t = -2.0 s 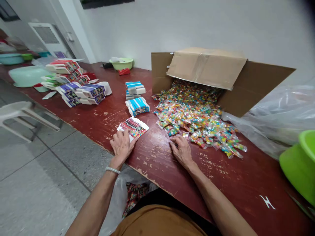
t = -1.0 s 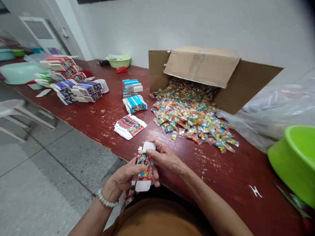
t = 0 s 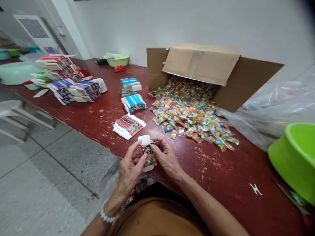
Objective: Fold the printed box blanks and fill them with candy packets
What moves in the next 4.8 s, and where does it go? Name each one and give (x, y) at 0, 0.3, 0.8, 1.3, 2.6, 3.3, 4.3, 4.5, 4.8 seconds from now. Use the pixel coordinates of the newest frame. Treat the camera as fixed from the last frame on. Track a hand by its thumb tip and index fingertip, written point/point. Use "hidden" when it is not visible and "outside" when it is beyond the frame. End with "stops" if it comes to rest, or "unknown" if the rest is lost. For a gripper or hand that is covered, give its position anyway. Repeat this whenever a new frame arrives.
red printed candy box: (148, 155) (147, 162) (144, 164) (145, 161) (149, 152) (151, 158) (146, 164) (145, 164) (138, 170)
left hand: (150, 155)/(141, 143) (147, 151)/(145, 150) (145, 146)/(150, 152) (143, 144)/(153, 159) (149, 155)/(142, 148) (158, 158)/(157, 151) (144, 140)/(156, 143) (145, 141)/(155, 144) (140, 149)/(146, 150)
right hand: (151, 146)/(151, 142) (148, 145)/(152, 148) (149, 147)/(148, 150) (149, 147)/(149, 149) (164, 138)/(164, 139) (158, 144)/(155, 144) (151, 151)/(152, 154) (149, 155)/(148, 158) (148, 154)/(146, 145)

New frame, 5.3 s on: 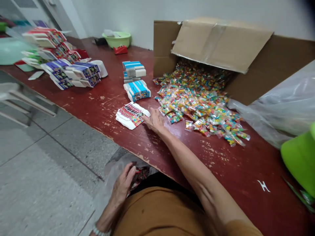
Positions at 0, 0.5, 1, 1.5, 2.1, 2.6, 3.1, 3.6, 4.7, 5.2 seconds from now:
red printed candy box: (137, 115) (143, 136) (154, 160) (151, 155) (152, 148) (156, 160) (150, 160) (151, 159) (151, 161) (151, 157)
left hand: (136, 166)/(136, 167) (119, 141)/(118, 133) (160, 163)/(163, 161) (164, 157)/(158, 153) (153, 149)/(139, 134) (155, 148)/(152, 146) (153, 145)/(156, 144) (152, 145)/(156, 139) (152, 144)/(156, 138) (151, 139)/(149, 132)
right hand: (144, 117)/(147, 112) (151, 121)/(152, 123) (157, 140)/(154, 137) (152, 144)/(154, 145) (156, 141)/(157, 133) (155, 143)/(158, 142) (154, 144)/(155, 147) (154, 144)/(156, 145) (153, 147)/(151, 149) (153, 145)/(146, 139)

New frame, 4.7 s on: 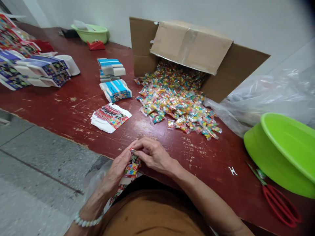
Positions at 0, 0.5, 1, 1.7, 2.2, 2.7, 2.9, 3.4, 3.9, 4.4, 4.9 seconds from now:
red printed candy box: (132, 166) (132, 162) (124, 157) (118, 167) (126, 165) (126, 164) (128, 166) (128, 169) (124, 167) (120, 170) hidden
clear candy packet: hidden hidden (153, 126) (147, 139) (134, 154) hidden hidden hidden hidden hidden hidden
left hand: (132, 148)/(138, 141) (131, 143)/(131, 135) (129, 151)/(122, 141) (124, 171)/(124, 166) (134, 168)/(133, 160) unknown
right hand: (134, 151)/(132, 153) (134, 149)/(127, 143) (154, 127)/(153, 126) (146, 140)/(147, 138) (138, 153)/(133, 152) (136, 157)/(130, 154) (132, 155)/(133, 146) (128, 154)/(133, 155) (125, 154)/(131, 157) (122, 164)/(123, 163) (119, 121)/(128, 115)

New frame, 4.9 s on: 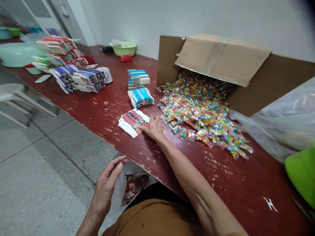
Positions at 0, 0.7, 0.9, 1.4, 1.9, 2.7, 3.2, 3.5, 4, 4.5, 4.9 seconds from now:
red printed candy box: (139, 122) (148, 136) (152, 141) (159, 171) (158, 179) (154, 158) (154, 173) (154, 173) (154, 173) (152, 174) (153, 200)
left hand: (122, 162)/(123, 159) (129, 144)/(126, 137) (134, 144)/(131, 137) (163, 177)/(168, 167) (158, 183)/(172, 181) (160, 163)/(149, 150) (152, 159)/(148, 155) (155, 158)/(147, 150) (151, 151)/(162, 164) (153, 154)/(157, 149) (153, 200)/(152, 188)
right hand: (141, 125)/(149, 120) (162, 131)/(161, 131) (166, 135)/(165, 134) (163, 147)/(162, 148) (161, 152)/(160, 153) (156, 152)/(156, 154) (155, 153)/(156, 155) (155, 157)/(156, 153) (154, 157)/(154, 157) (159, 158)/(156, 162) (183, 134)/(183, 127)

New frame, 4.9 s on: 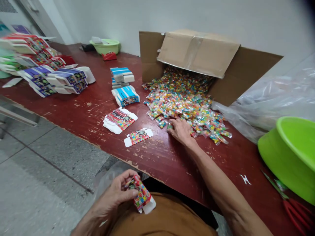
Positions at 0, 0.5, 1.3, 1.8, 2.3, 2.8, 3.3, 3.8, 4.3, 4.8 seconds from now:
red printed candy box: (140, 193) (133, 178) (134, 175) (132, 176) hidden hidden hidden hidden hidden hidden
red printed candy box: (139, 136) (139, 136) (139, 136) (139, 136) (138, 137) (141, 139) (136, 170) (133, 175) (136, 167) (139, 164)
clear candy packet: (170, 127) (139, 157) hidden hidden hidden hidden hidden hidden hidden hidden
left hand: (140, 193)/(140, 182) (138, 176)/(139, 166) (136, 154)/(142, 158) (129, 151)/(145, 152) unknown
right hand: (170, 128)/(170, 122) (139, 152)/(141, 150) (135, 162)/(133, 164) (134, 163)/(133, 165) (144, 139)/(145, 133) (144, 140)/(149, 129) (141, 151)/(142, 150) (142, 158)/(140, 145) (138, 157)/(138, 155) (141, 156)/(143, 148)

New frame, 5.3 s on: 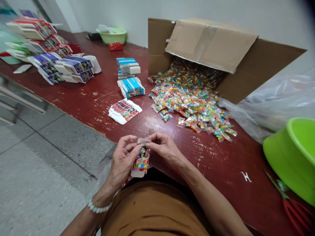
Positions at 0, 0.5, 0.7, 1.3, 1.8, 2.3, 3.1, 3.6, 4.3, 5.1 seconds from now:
red printed candy box: (141, 160) (139, 157) (140, 158) (144, 156) (135, 144) (146, 152) (142, 157) (143, 157) hidden hidden
clear candy packet: (181, 122) (181, 122) (181, 122) (181, 122) (176, 124) (155, 136) hidden hidden hidden hidden
left hand: (143, 146)/(136, 140) (140, 140)/(148, 152) (139, 141)/(148, 155) (149, 142)/(148, 136) (142, 137)/(135, 129) (147, 156)/(146, 143) (148, 142)/(146, 142) (142, 134)/(154, 137) (129, 151)/(130, 144) (129, 120)/(126, 119)
right hand: (142, 144)/(146, 141) (141, 142)/(143, 143) (143, 142)/(143, 144) (151, 138)/(147, 137) (176, 127)/(172, 124) (157, 133)/(157, 131) (148, 143)/(148, 145) (144, 143)/(146, 147) (150, 147)/(151, 140) (153, 143)/(154, 138)

